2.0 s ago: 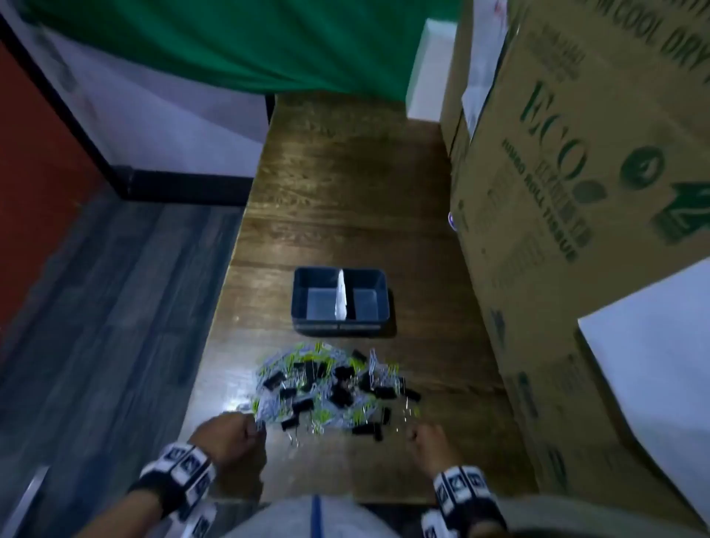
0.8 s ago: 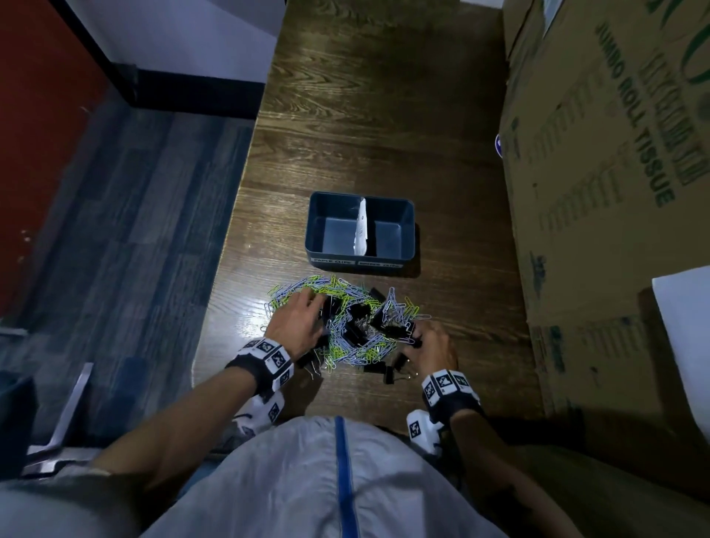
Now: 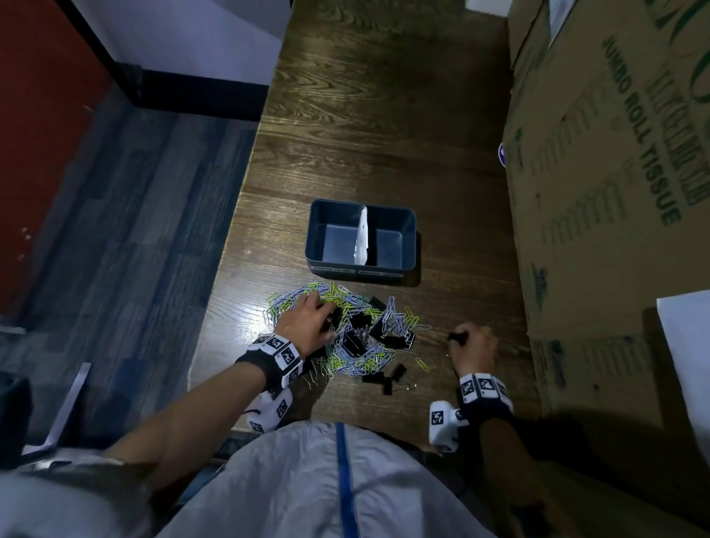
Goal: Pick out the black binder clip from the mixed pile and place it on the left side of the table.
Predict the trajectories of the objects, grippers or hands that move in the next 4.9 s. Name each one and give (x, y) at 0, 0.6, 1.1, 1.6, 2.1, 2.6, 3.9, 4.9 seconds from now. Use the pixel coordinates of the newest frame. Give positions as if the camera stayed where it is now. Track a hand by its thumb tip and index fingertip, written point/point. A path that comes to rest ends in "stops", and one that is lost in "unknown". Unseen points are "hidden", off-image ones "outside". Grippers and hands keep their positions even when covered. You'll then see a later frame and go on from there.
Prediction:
black binder clip: (334, 317) (326, 311) (257, 281) (264, 289) stops
black binder clip: hidden hidden hidden hidden hidden hidden (324, 310) (263, 316)
black binder clip: (395, 342) (395, 342) (393, 341) (389, 341) (385, 341) (440, 333) (452, 328) (452, 328)
left hand: (336, 334)/(332, 306) (336, 324)/(330, 303) (270, 293)/(255, 277) (335, 338)/(338, 311) (365, 334)/(359, 338) (318, 330)/(326, 312) (324, 319)/(331, 297) (258, 328)/(258, 309)
right hand: (453, 343)/(452, 335) (397, 358)/(406, 344) (408, 342)/(411, 329) (425, 340)/(425, 329) (390, 340)/(397, 327) (432, 335)/(437, 326) (393, 335)/(398, 334) (451, 342)/(453, 329)

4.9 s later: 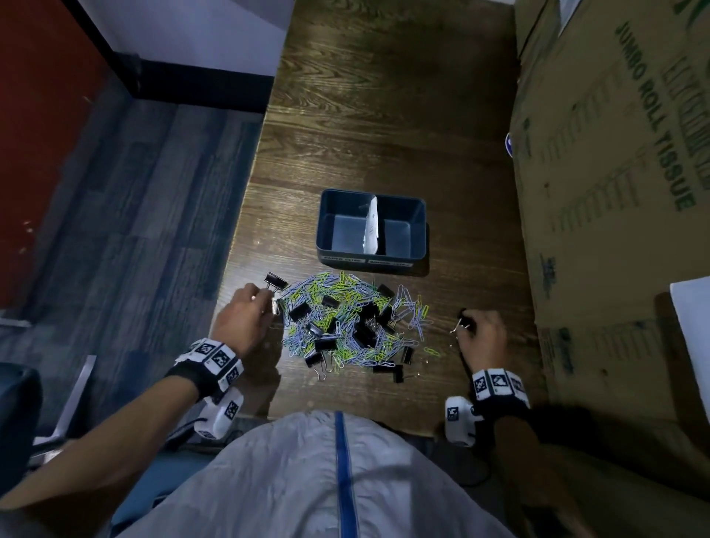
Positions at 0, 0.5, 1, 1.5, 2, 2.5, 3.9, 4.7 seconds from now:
black binder clip: (274, 305) (245, 319) stops
black binder clip: (300, 312) (312, 315) (276, 287) (250, 281) stops
black binder clip: (398, 374) (397, 373) (435, 354) (475, 327) (475, 350) stops
left hand: (269, 317)/(269, 298) (311, 329)/(313, 306) (288, 297)/(278, 280) (259, 289)/(245, 274) (328, 329)/(322, 298) (356, 335)/(376, 305) (374, 335)/(387, 306) (373, 335)/(379, 302)
right hand: (461, 330)/(462, 318) (398, 389)/(390, 370) (434, 363)/(437, 352) (474, 334)/(472, 324) (400, 320)/(402, 298) (392, 316)/(372, 288) (443, 322)/(445, 312) (394, 375)/(402, 353)

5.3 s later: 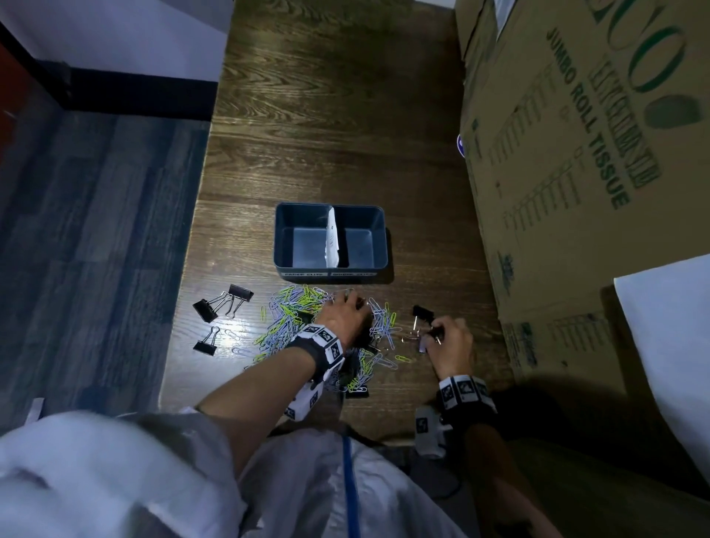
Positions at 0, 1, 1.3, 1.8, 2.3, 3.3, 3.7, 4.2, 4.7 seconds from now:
black binder clip: (365, 314) (238, 296) (240, 298) (261, 320) (240, 312) stops
black binder clip: (305, 317) (305, 317) (305, 317) (305, 317) (305, 317) (294, 311) (214, 301) stops
left hand: (352, 338)/(367, 305) (246, 307)/(236, 277) (240, 319)/(233, 297) (278, 350)/(259, 319) (288, 336)/(292, 308) (302, 318)/(296, 309) (220, 311)/(212, 300) (245, 368)/(241, 341) (282, 367)/(290, 346)
right hand: (426, 342)/(429, 331) (360, 352)/(360, 338) (361, 353)/(360, 340) (370, 328)/(377, 318) (436, 336)/(440, 325) (343, 345)/(348, 324) (425, 330)/(433, 314) (387, 354)/(386, 339) (361, 368)/(360, 343)

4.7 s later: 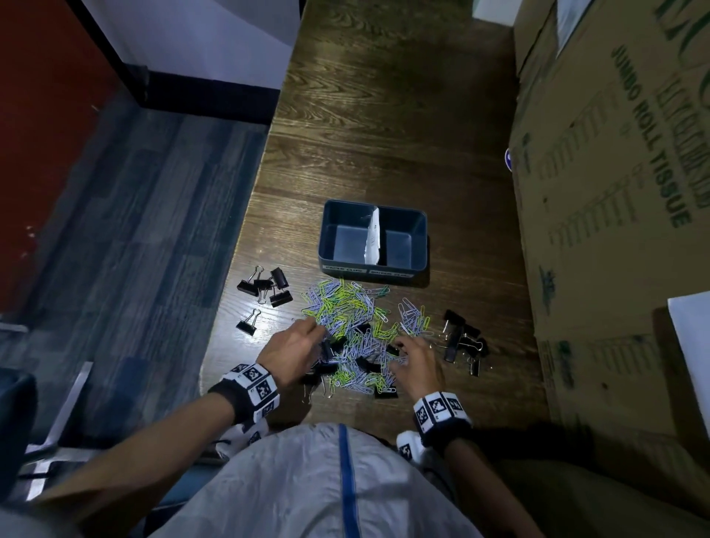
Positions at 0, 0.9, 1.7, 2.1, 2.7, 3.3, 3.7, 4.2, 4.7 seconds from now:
black binder clip: (325, 349) (287, 317) (271, 320) stops
black binder clip: (311, 379) (311, 379) (316, 382) (333, 371) (270, 345) (260, 348) stops
black binder clip: (325, 368) (325, 368) (325, 368) (325, 368) (325, 368) (325, 368) (347, 370) (336, 366) (339, 368)
black binder clip: (385, 393) (385, 393) (386, 393) (395, 374) (435, 349) (444, 354) (449, 356) (449, 356) hidden
black binder clip: (364, 364) (364, 364) (364, 364) (364, 364) (364, 364) (364, 364) (361, 359) (378, 350) (467, 327)
left hand: (315, 354)/(324, 335) (296, 321)/(289, 314) (309, 413)/(320, 383) (316, 385)/(331, 370) (274, 350)/(274, 346) (314, 371)/(318, 358) (334, 373)/(350, 354) (323, 372)/(330, 354) (321, 375)/(341, 353)
right hand: (390, 366)/(391, 342) (413, 343)/(408, 338) (373, 407)/(387, 385) (386, 385)/(391, 364) (428, 362)/(428, 343) (421, 352)/(420, 339) (370, 369)/(359, 348) (378, 354)/(372, 345) (467, 332)/(469, 324)

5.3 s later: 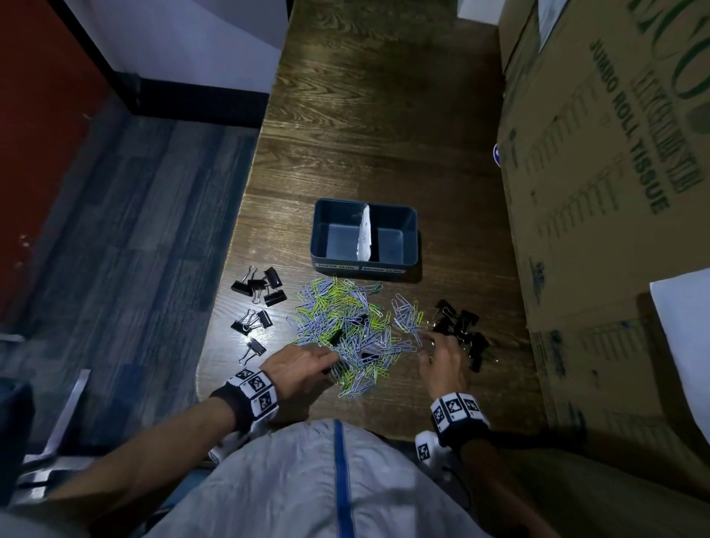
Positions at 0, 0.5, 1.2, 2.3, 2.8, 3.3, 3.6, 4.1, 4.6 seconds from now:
black binder clip: (332, 365) (255, 309) (255, 315) stops
black binder clip: (336, 337) (336, 337) (336, 337) (331, 340) (306, 355) (311, 355) (316, 350) (261, 300) hidden
left hand: (324, 374)/(331, 363) (261, 313)/(250, 305) (316, 347)/(322, 316) (327, 350)/(323, 347) (303, 349)/(302, 343) (310, 363)/(313, 353) (312, 358)/(312, 351) (264, 306)/(260, 302) (292, 326)/(297, 306)
right hand: (425, 359)/(426, 341) (399, 367)/(392, 353) (381, 346)/(389, 314) (399, 369)/(394, 366) (379, 375)/(364, 355) (369, 373)/(373, 360) (368, 356)/(367, 349) (414, 326)/(412, 324) (433, 322)/(430, 312)

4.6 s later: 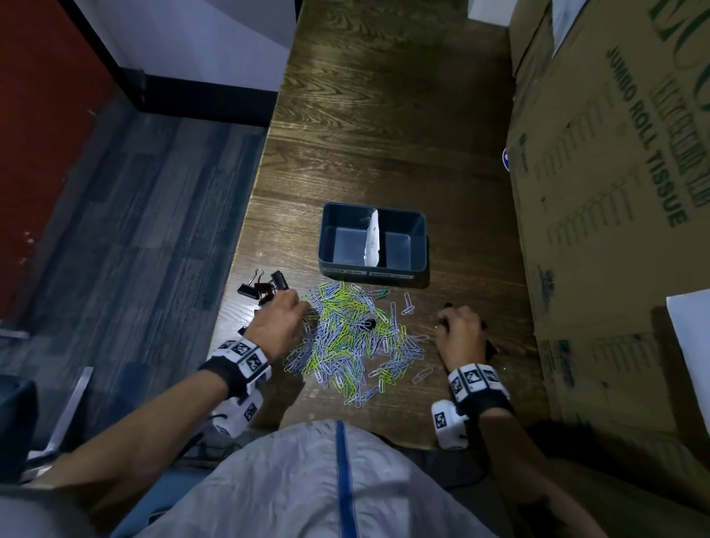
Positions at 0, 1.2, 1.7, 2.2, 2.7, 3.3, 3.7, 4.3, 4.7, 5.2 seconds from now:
black binder clip: (369, 324) (369, 336) (372, 338) (371, 337) (408, 328) (453, 317) (451, 326) hidden hidden hidden
left hand: (298, 330)/(304, 311) (342, 371)/(360, 339) (341, 354)/(338, 332) (344, 372)/(354, 350) (310, 356)/(316, 322) (330, 347)/(320, 320) (340, 365)/(343, 333) (355, 347)/(352, 311) (360, 308)/(338, 280) (348, 320)/(332, 294)
right hand: (441, 329)/(438, 318) (376, 349)/(376, 336) (377, 349)/(375, 327) (376, 346)/(370, 326) (385, 348)/(369, 332) (452, 324)/(449, 314) (444, 338)/(448, 321) (386, 360)/(387, 337) (365, 316)/(387, 288) (359, 318)/(363, 288)

